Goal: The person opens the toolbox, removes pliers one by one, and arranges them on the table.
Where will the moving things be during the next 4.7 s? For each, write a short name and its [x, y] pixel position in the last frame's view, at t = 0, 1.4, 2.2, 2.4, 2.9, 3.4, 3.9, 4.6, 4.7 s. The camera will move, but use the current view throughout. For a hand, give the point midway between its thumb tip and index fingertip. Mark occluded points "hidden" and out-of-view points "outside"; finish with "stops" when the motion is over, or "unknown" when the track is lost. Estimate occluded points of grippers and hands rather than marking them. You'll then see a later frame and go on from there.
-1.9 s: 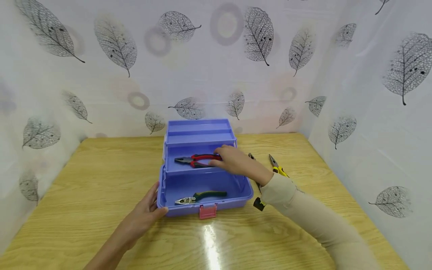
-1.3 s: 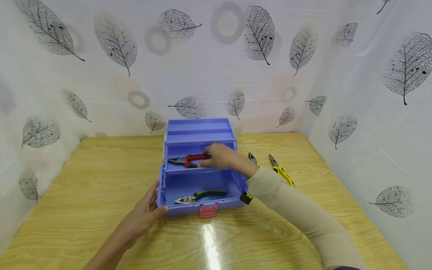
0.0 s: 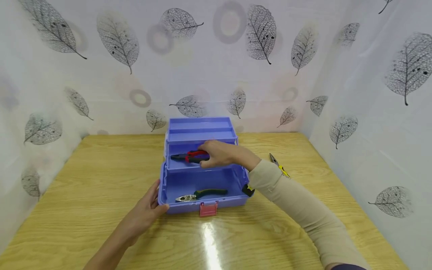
red and black pliers: [193, 157] [301, 107] [309, 155] [305, 161] [300, 167] [300, 167] stops
right hand: [201, 162] [299, 116] [305, 160] [303, 167] [300, 173] [298, 178] [298, 179] [265, 162] [256, 164]

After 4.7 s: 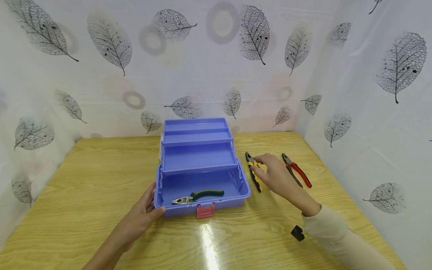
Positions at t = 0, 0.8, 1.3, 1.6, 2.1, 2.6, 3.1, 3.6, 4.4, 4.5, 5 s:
green and yellow pliers: [196, 197] [196, 196] [191, 195] [186, 194] [185, 196] [192, 190] [233, 141] [292, 110] [316, 140] [314, 143] [311, 159]
right hand: [251, 164] [211, 194] [203, 193] [194, 194] [193, 197] [197, 189] [243, 150] [295, 117] [316, 148] [316, 153] [312, 167]

